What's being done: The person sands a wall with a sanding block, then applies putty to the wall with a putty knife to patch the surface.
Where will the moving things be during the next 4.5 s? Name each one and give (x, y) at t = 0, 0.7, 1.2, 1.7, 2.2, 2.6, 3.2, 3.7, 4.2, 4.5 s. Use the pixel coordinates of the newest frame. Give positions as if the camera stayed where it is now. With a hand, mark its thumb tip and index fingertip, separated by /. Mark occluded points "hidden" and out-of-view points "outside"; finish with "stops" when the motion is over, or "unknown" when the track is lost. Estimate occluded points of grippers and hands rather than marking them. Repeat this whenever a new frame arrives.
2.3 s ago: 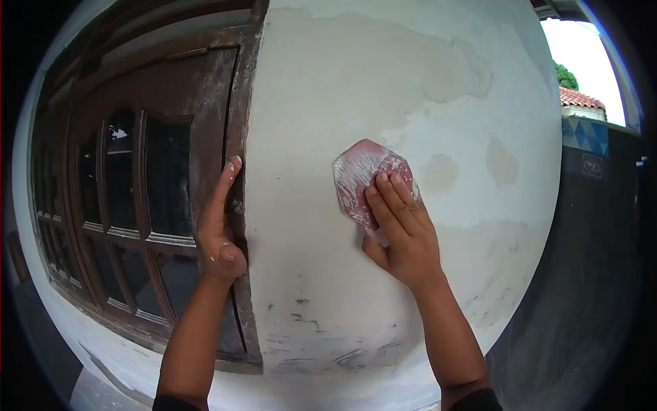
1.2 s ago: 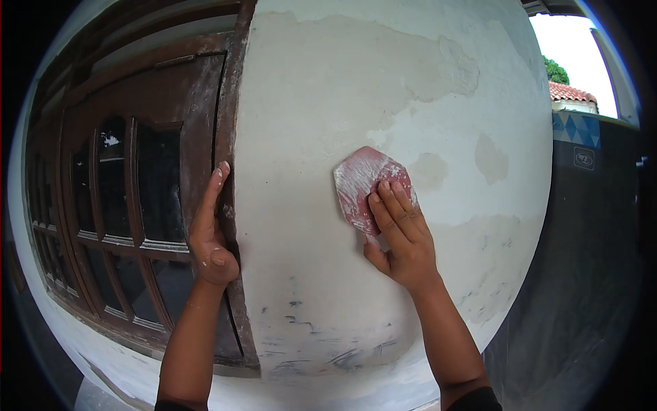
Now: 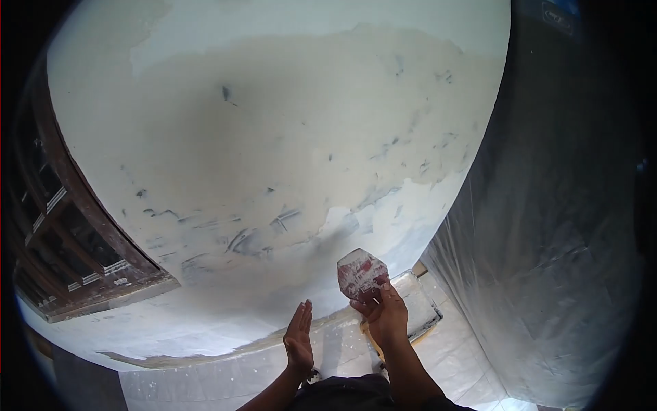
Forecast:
red plastic putty scraper: (362, 275) (441, 311) (403, 320) (404, 316) (404, 314) (400, 319) (399, 319) (399, 319) (403, 321) (405, 324)
left hand: (286, 339)/(301, 303) (379, 323)/(385, 324) stops
right hand: (387, 286)/(375, 280) (448, 309)/(446, 308) (409, 317)/(408, 316) (408, 314)/(407, 312) (408, 311)/(407, 310) (404, 316)/(404, 316) (403, 316)/(403, 315) (404, 316)/(403, 315) (408, 316)/(407, 317) (411, 319)/(411, 321)

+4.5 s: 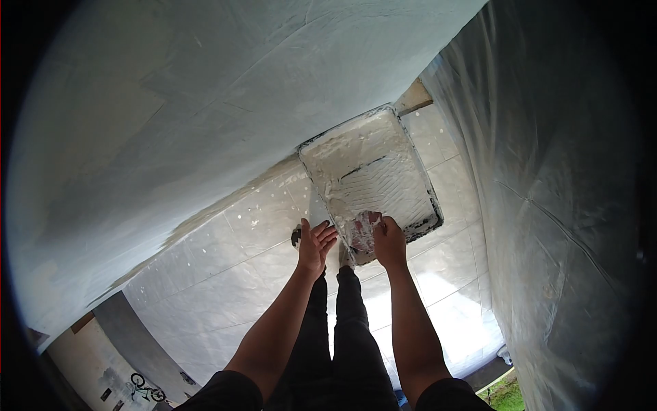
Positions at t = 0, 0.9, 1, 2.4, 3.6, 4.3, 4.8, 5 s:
red plastic putty scraper: (365, 231) (369, 222) (367, 226) (354, 222) (369, 260) hidden hidden hidden
left hand: (300, 218)/(328, 223) (295, 217)/(327, 221) (295, 217)/(327, 221) (297, 217)/(328, 222) (234, 255)/(283, 233) unknown
right hand: (378, 225)/(379, 224) (381, 224)/(377, 223) (381, 227)/(380, 225) (354, 200)/(357, 209) (414, 249)/(390, 254) unknown

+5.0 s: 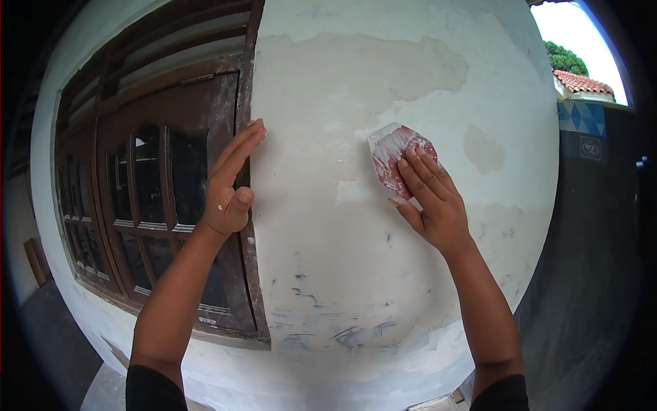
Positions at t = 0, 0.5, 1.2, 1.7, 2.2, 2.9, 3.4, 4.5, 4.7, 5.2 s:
red plastic putty scraper: (401, 162) (389, 152) (389, 152) (384, 155) (394, 164) (389, 165) (399, 164) (381, 153) (392, 162) (384, 160)
left hand: (251, 198)/(264, 131) (294, 182)/(299, 116) (324, 206)/(327, 136) (330, 199)/(334, 126) unknown
right hand: (395, 198)/(402, 163) (384, 186)/(388, 154) (383, 189)/(387, 156) (382, 191)/(381, 159) (390, 196)/(391, 165) (388, 198)/(385, 169) (395, 197)/(396, 167) (383, 188)/(377, 159) (389, 195)/(384, 165) (387, 192)/(381, 162)

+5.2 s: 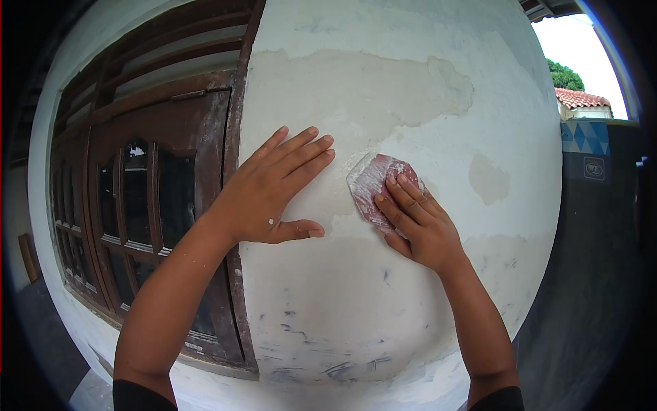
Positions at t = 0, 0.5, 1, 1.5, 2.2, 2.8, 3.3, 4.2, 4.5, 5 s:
red plastic putty scraper: (384, 192) (394, 196) (383, 182) (389, 194) (386, 201) (374, 188) (395, 202) (386, 177) (399, 176) (397, 162)
right hand: (386, 228)/(380, 195) (394, 231)/(391, 198) (384, 222)/(383, 185) (387, 229)/(386, 194) (382, 238)/(383, 204) (377, 225)/(372, 189) (390, 235)/(387, 202) (384, 215)/(382, 180) (393, 211)/(393, 178) (396, 197)/(394, 162)

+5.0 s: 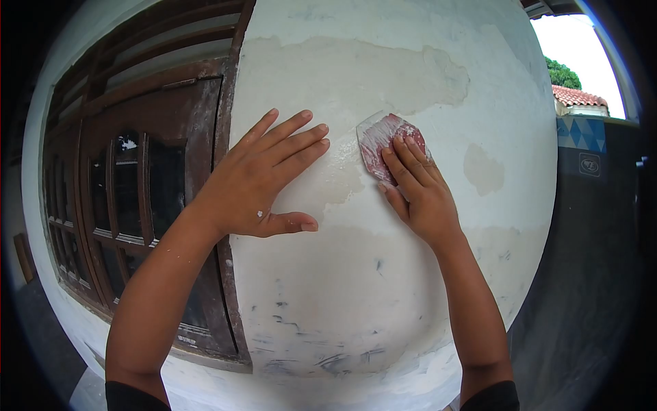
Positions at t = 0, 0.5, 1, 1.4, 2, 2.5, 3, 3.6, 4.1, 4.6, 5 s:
red plastic putty scraper: (391, 150) (403, 161) (411, 154) (402, 150) (375, 180) (383, 193) (384, 185) (381, 185) (396, 186) (369, 174) (376, 178)
right hand: (389, 186)/(388, 150) (402, 196)/(398, 162) (403, 187)/(409, 154) (400, 183)/(400, 147) (374, 219)/(372, 183) (382, 229)/(382, 196) (380, 226)/(380, 190) (379, 224)/(378, 189) (392, 223)/(395, 189) (375, 213)/(371, 177) (379, 216)/(378, 181)

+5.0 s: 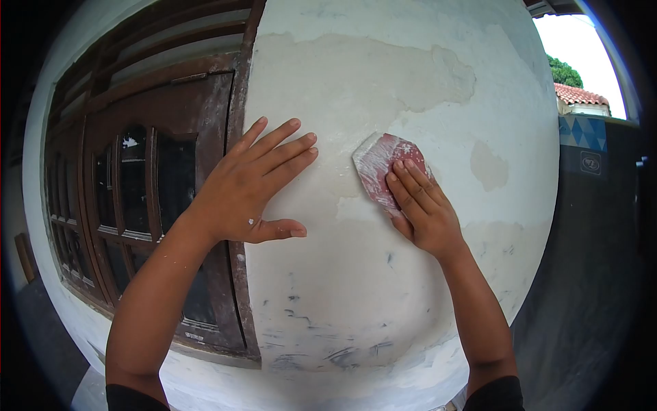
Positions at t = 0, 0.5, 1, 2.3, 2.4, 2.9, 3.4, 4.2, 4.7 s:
red plastic putty scraper: (389, 173) (394, 182) (399, 174) (435, 292) (438, 324) outside outside outside outside
right hand: (392, 209)/(391, 176) (392, 218)/(392, 186) (394, 213)/(398, 178) (433, 328)/(442, 299) (437, 357)/(445, 331) outside outside outside outside

